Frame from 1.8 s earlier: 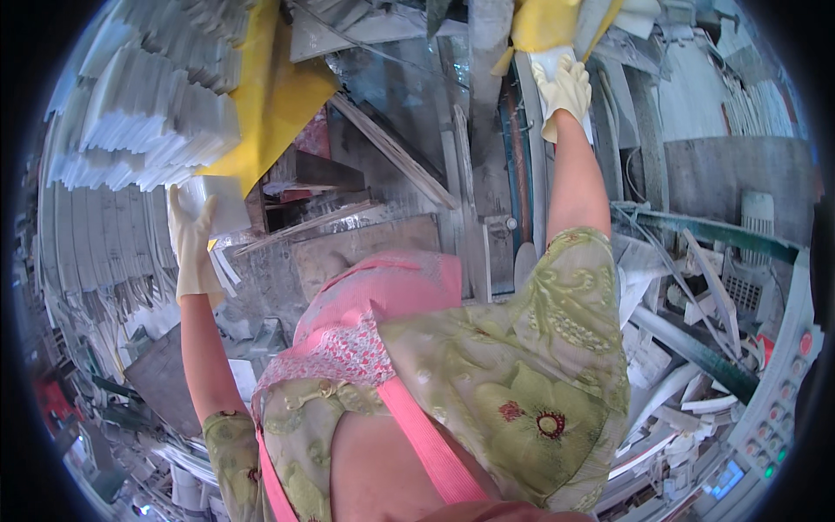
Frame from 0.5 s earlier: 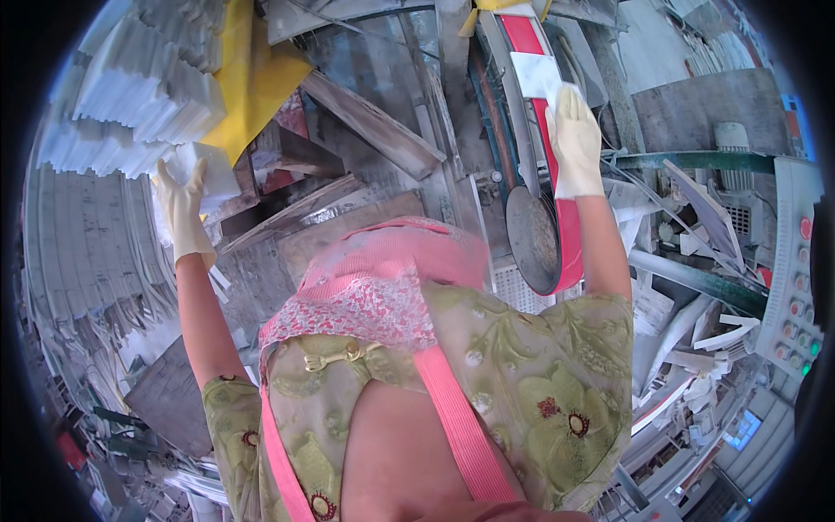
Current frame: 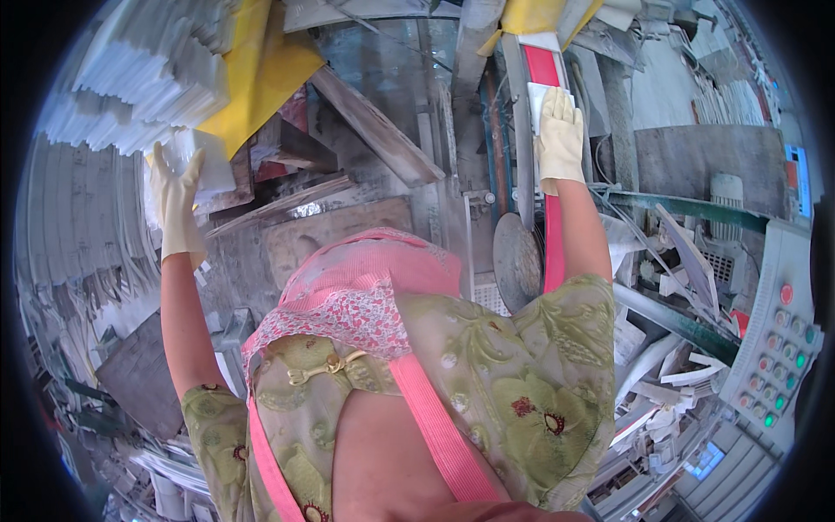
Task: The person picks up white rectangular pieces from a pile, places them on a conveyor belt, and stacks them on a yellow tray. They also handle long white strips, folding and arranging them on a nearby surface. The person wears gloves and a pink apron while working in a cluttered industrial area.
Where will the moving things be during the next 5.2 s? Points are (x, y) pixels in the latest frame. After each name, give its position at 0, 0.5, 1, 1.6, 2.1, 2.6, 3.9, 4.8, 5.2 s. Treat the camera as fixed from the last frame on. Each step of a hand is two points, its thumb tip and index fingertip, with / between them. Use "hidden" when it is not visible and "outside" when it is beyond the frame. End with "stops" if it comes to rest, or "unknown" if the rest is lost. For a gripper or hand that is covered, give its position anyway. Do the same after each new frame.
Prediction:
stack of white tiles: (198, 163) (198, 163) (198, 163) (199, 151) (192, 158) (183, 170) (187, 174) (198, 173) (204, 173)
small bunch of white tiles: (545, 106) (528, 54) (237, 131) hidden hidden hidden hidden hidden hidden
left hand: (200, 151)/(156, 142) (220, 141)/(166, 136) (225, 146)/(175, 134) (232, 154)/(165, 153) (223, 167)/(166, 140) (207, 183)/(158, 148) (144, 191)/(149, 174) (194, 181)/(143, 162) (209, 191)/(169, 159)
right hand: (543, 126)/(553, 89) (509, 67)/(513, 72) (221, 145)/(237, 136) (221, 188)/(220, 152) (232, 198)/(216, 177) (192, 114)/(193, 118) (183, 135)/(186, 140) (194, 136)/(192, 136) (192, 142)/(191, 139)

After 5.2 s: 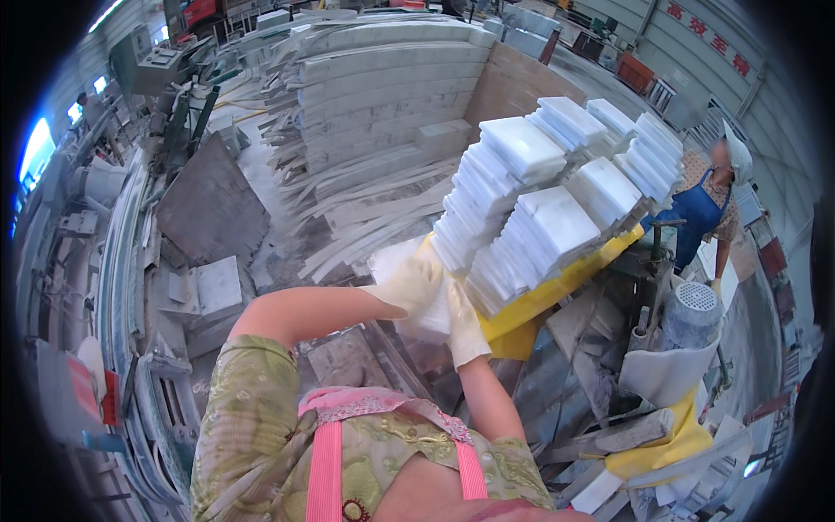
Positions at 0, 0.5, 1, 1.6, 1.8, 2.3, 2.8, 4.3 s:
stack of white tiles: (428, 311) (434, 313) (445, 314) (433, 314) (432, 319) (357, 273) (315, 190) (410, 143)
left hand: (414, 318)/(433, 268) (414, 318)/(441, 272) (421, 329)/(453, 278) (415, 336)/(448, 282) (410, 340)/(448, 286) (337, 288)/(379, 248) (309, 207)/(334, 173) (401, 145)/(420, 144)
right hand: (451, 289)/(449, 280) (457, 283)/(452, 278) (482, 310)/(475, 301) (456, 328)/(466, 313) (472, 321)/(465, 317) (413, 286)/(409, 284) (343, 196)/(338, 200) (419, 139)/(412, 147)

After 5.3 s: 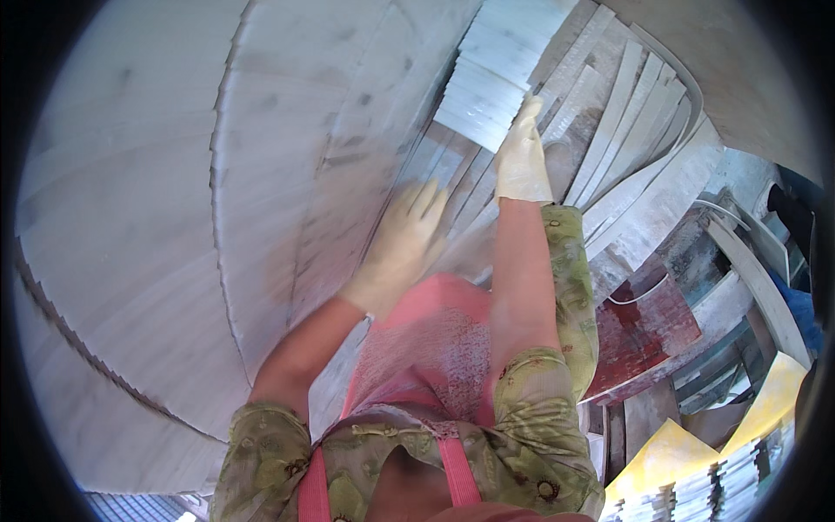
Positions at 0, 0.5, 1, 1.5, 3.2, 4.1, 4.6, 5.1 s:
stack of white tiles: (480, 104) (467, 102) (460, 97) (469, 98) (476, 104) stops
left hand: (439, 233)/(441, 188) (396, 289)/(390, 258) (384, 302)/(382, 283) (375, 304)/(375, 290) (350, 329)/(353, 317) (378, 346)/(371, 338) (494, 452)/(496, 445) outside/(552, 517)
right hand: (533, 89)/(513, 94) (521, 68)/(538, 67) (448, 70)/(474, 33) (521, 77)/(535, 74) (559, 341)/(565, 342) (468, 441)/(479, 440) (531, 458)/(519, 453) (548, 484)/(543, 476)

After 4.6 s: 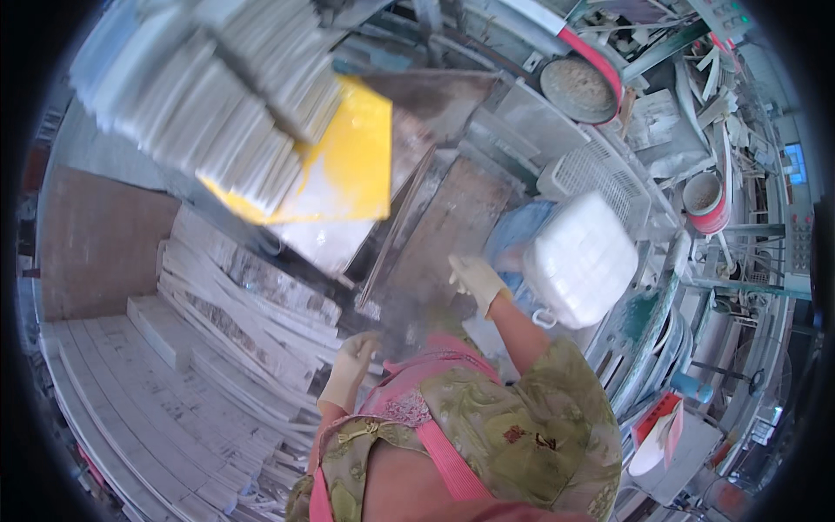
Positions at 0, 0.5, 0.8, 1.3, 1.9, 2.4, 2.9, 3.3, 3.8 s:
small bunch of white tiles: hidden (553, 17) (553, 17) (558, 20) (539, 10) (528, 1) (450, 40) (321, 211) (296, 243)
left hand: (369, 342)/(374, 337) (440, 209)/(446, 200) (441, 141)/(444, 135) (485, 70)/(481, 67) (479, 63)/(475, 62) (457, 82)/(451, 80) (396, 142)/(389, 140) (304, 198)/(308, 207) (315, 217)/(302, 234)
right hand: (453, 261)/(455, 280) (538, 194)/(533, 209) (584, 123)/(582, 132) (558, 58)/(546, 29) (538, 35)/(525, 18) (525, 28)/(515, 8) (449, 48)/(438, 58) (339, 223)/(330, 198) (428, 80)/(407, 78)

